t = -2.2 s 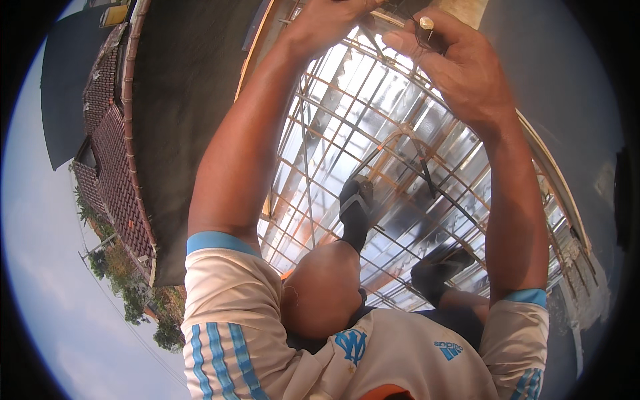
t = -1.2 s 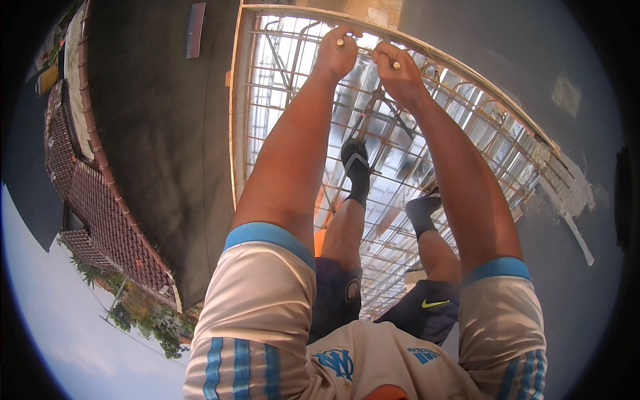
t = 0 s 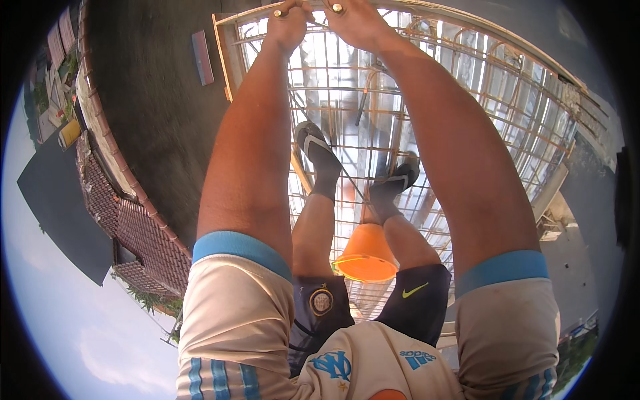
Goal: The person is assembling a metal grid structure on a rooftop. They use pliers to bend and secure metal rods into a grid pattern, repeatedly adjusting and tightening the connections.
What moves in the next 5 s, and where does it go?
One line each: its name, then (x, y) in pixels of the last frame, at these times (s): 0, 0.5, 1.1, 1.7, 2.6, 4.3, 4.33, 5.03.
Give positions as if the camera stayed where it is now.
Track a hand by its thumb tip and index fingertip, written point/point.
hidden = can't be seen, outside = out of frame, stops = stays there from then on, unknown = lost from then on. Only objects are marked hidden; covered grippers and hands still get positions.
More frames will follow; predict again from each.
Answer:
steel rebar bending bar: (279, 14) (294, 19) (308, 26) (303, 26) (307, 24) (287, 24) stops
steel rebar bending bar: (337, 9) (359, 15) (369, 26) (364, 27) (370, 27) (349, 21) stops
thin tie wire: hidden hidden hidden hidden hidden (357, 80) (354, 81) (324, 68)
left hand: (293, 13)/(307, 12) (310, 14)/(321, 17) (321, 20)/(327, 23) (314, 17)/(322, 22) (318, 18)/(324, 20) (347, 87)/(348, 90) (349, 91)/(349, 97) (316, 70)/(320, 77)
right hand: (324, 11)/(319, 10) (346, 11)/(347, 16) (355, 20)/(352, 28) (346, 19)/(349, 28) (355, 21)/(352, 28) (368, 86)/(374, 79) (361, 84)/(367, 77) (327, 66)/(332, 67)

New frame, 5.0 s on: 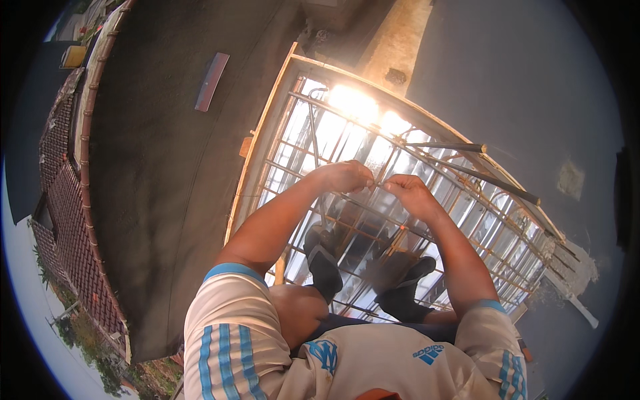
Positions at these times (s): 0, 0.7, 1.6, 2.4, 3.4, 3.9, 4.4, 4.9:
thin tie wire: (379, 185) (344, 144) (317, 112) (308, 107) (311, 102) (312, 99) (311, 99) (308, 106)
left hand: (369, 183)/(367, 191) (331, 139)/(327, 139) (301, 122)/(301, 120) (306, 122)/(307, 117) (317, 120)/(306, 110) (313, 111)/(309, 112) (309, 107)/(307, 107) (306, 102)/(302, 103)
right hand: (387, 186)/(385, 187) (358, 145)/(356, 152) (332, 106)/(330, 104) (313, 105)/(313, 102) (315, 84)/(317, 88) (313, 89)/(315, 88) (318, 94)/(315, 93) (320, 118)/(313, 113)

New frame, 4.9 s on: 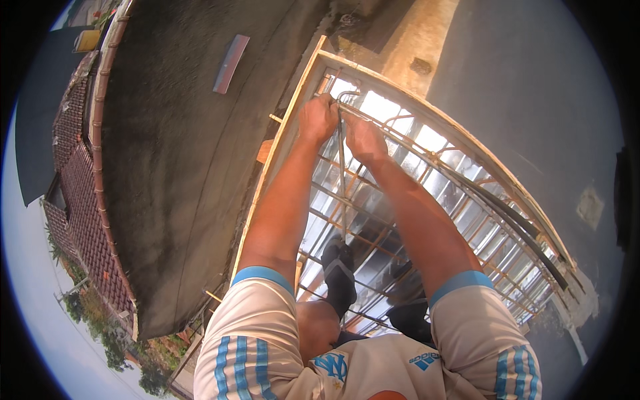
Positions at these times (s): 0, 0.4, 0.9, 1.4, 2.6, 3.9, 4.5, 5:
metal pliers: hidden hidden (452, 235) (454, 237) (396, 146) (371, 93) hidden hidden
thin tie wire: (338, 109) (336, 114) (341, 106) (354, 115) hidden hidden hidden hidden
left hand: (336, 104)/(331, 104) (334, 111)/(333, 108) (332, 106)/(341, 104) (363, 138)/(364, 127) (320, 120)/(323, 120) (335, 100)/(329, 95) (375, 97)/(359, 91) (390, 115)/(358, 88)
right hand: (352, 124)/(343, 117) (333, 145)/(331, 144) (416, 242)/(417, 235) (453, 252)/(460, 246) (405, 159)/(395, 133) (371, 103)/(373, 88) (370, 97)/(362, 78) (378, 128)/(382, 115)

